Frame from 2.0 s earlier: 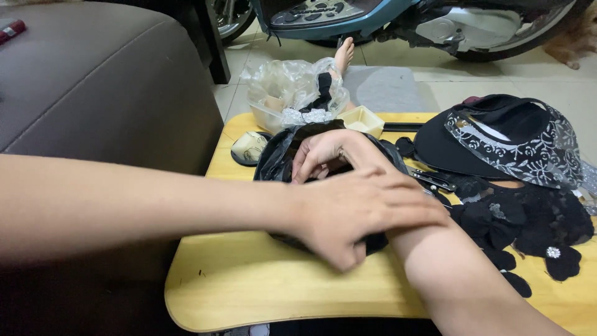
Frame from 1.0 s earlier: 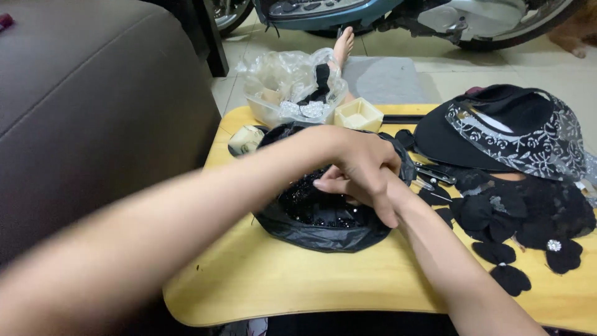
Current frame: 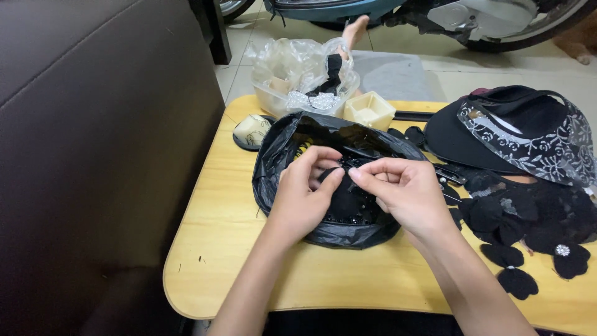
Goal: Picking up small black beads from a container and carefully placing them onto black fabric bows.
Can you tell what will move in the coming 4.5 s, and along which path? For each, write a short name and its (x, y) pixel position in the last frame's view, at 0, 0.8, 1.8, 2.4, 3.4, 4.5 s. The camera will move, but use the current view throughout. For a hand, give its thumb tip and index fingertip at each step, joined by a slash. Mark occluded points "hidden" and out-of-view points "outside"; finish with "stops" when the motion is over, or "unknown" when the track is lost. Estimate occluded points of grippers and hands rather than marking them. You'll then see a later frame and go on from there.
black fabric bow with beaded edge: (341, 193) (340, 211) (358, 211) (365, 208) stops
left hand: (338, 175)/(339, 159) (338, 175)/(342, 175) (350, 191)/(353, 186) (343, 190)/(346, 186) (343, 189)/(344, 184) (350, 194)/(346, 189)
right hand: (356, 178)/(356, 176) (340, 190)/(338, 188) (357, 188)/(356, 186) (357, 196)/(351, 182) (367, 190)/(365, 181) (363, 190)/(368, 180)

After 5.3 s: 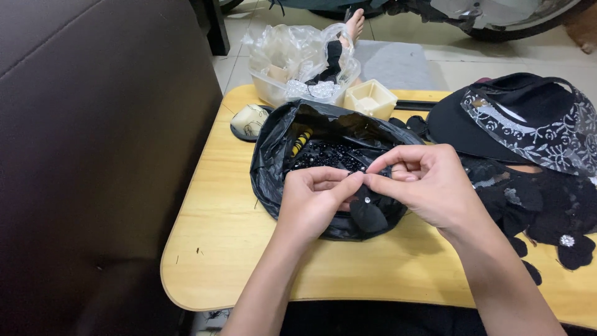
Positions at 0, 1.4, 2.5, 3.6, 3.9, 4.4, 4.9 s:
left hand: (357, 178)/(353, 178) (354, 179)/(351, 177) (342, 165)/(351, 177) (355, 180)/(352, 180) (355, 184)/(353, 182) (355, 184)/(353, 182) (358, 189)/(353, 180)

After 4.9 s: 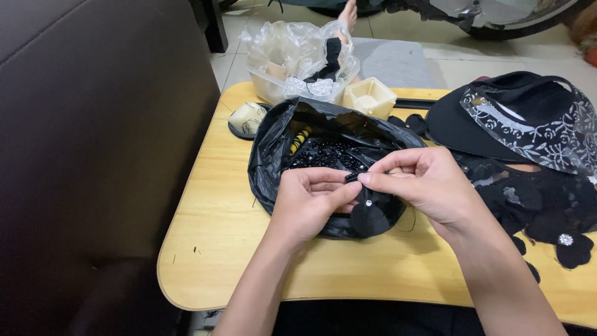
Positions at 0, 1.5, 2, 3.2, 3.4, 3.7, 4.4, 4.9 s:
black fabric bow with beaded edge: (368, 203) (258, 180) (232, 166) (285, 167) (300, 173) (309, 181) (326, 186) (331, 178)
sewing needle with black thread: hidden (399, 157) hidden hidden hidden hidden hidden (325, 163)
left hand: (356, 189)/(351, 181) (246, 164)/(245, 156) (214, 154)/(214, 154) (268, 155)/(270, 153) (281, 161)/(283, 161) (291, 167)/(288, 169) (312, 169)/(310, 169) (314, 165)/(311, 164)
right hand: (365, 186)/(368, 180) (412, 159)/(406, 161) (479, 127)/(503, 142) (369, 143)/(365, 157) (337, 147)/(327, 176) (351, 163)/(334, 185) (332, 169)/(314, 170) (344, 176)/(328, 184)

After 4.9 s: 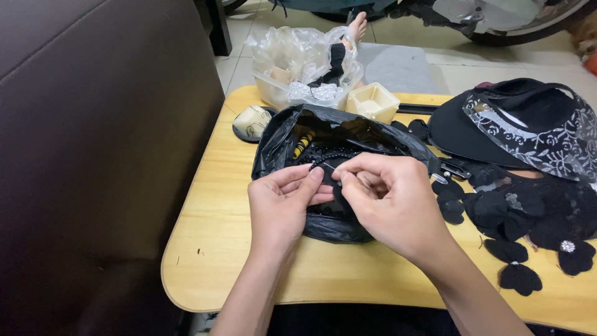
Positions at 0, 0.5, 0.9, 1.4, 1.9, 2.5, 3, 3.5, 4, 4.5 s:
black fabric bow with beaded edge: (334, 182) (336, 180) (336, 180) (337, 180) (335, 184) (329, 184) (344, 185) (338, 194) (237, 183) (238, 177)
sewing needle with black thread: (329, 167) (332, 169) (333, 168) (334, 170) (339, 169) (346, 153) (352, 140) hidden hidden hidden
left hand: (317, 169)/(315, 168) (324, 167)/(319, 164) (326, 167)/(321, 162) (327, 167)/(323, 163) (330, 169)/(328, 163) (318, 170)/(321, 164) (339, 168)/(347, 168) (336, 185)/(341, 176) (220, 166)/(228, 156) (224, 159)/(237, 155)
right hand: (348, 180)/(332, 188) (351, 182)/(333, 187) (352, 182)/(334, 185) (353, 183)/(335, 185) (353, 179)/(340, 181) (342, 181)/(323, 188) (359, 150)/(369, 149) (416, 121)/(406, 124) (500, 116)/(492, 126) (483, 124)/(473, 134)

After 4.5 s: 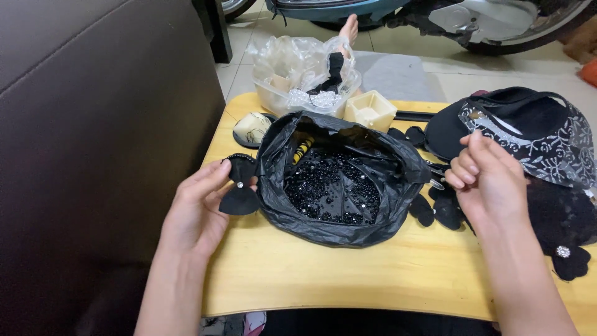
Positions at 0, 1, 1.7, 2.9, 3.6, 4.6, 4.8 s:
black fabric bow with beaded edge: (240, 185) (284, 181) (302, 189) (313, 192) (311, 191) (304, 164) (300, 165)
left hand: (226, 167)/(238, 163) (295, 168)/(299, 167) (319, 176)/(315, 175) (332, 178)/(331, 176) (330, 176)/(327, 175) (305, 161)/(308, 162) (305, 167)/(304, 165)
right hand: (478, 133)/(469, 142) (439, 131)/(438, 127) (342, 163)/(339, 169) (336, 172)/(333, 174) (338, 178)/(336, 161) (510, 141)/(504, 148) (501, 151)/(501, 158)

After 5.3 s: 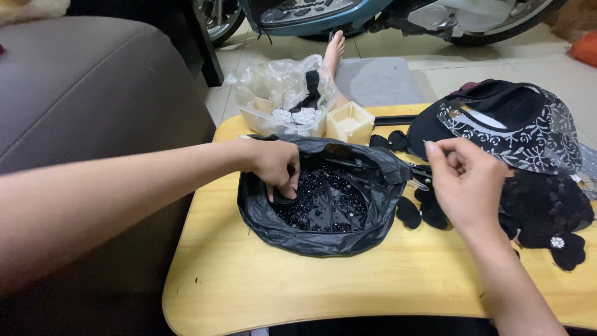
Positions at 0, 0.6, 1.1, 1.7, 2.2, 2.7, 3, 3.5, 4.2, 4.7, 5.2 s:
black fabric bow with beaded edge: (284, 195) (305, 176) (304, 189) (273, 185) (287, 203) (292, 208) (295, 209) (298, 212) (299, 210) (290, 195) (296, 199)
left hand: (287, 198)/(288, 195) (307, 197)/(305, 191) (311, 193)/(309, 191) (280, 183)/(279, 183) (303, 196)/(304, 198) (306, 201)/(308, 203) (309, 202)/(312, 205) (314, 207)/(314, 210) (314, 205)/(316, 209) (301, 190)/(301, 181) (308, 188)/(307, 190)
right hand: (431, 148)/(432, 153) (417, 158)/(415, 162) (432, 151)/(434, 157) (467, 143)/(467, 151) (369, 155)/(360, 151) (334, 185)/(320, 185) (337, 187)/(324, 189) (338, 192)/(321, 193) (334, 199)/(322, 196) (326, 184)/(324, 171) (325, 198)/(319, 184)

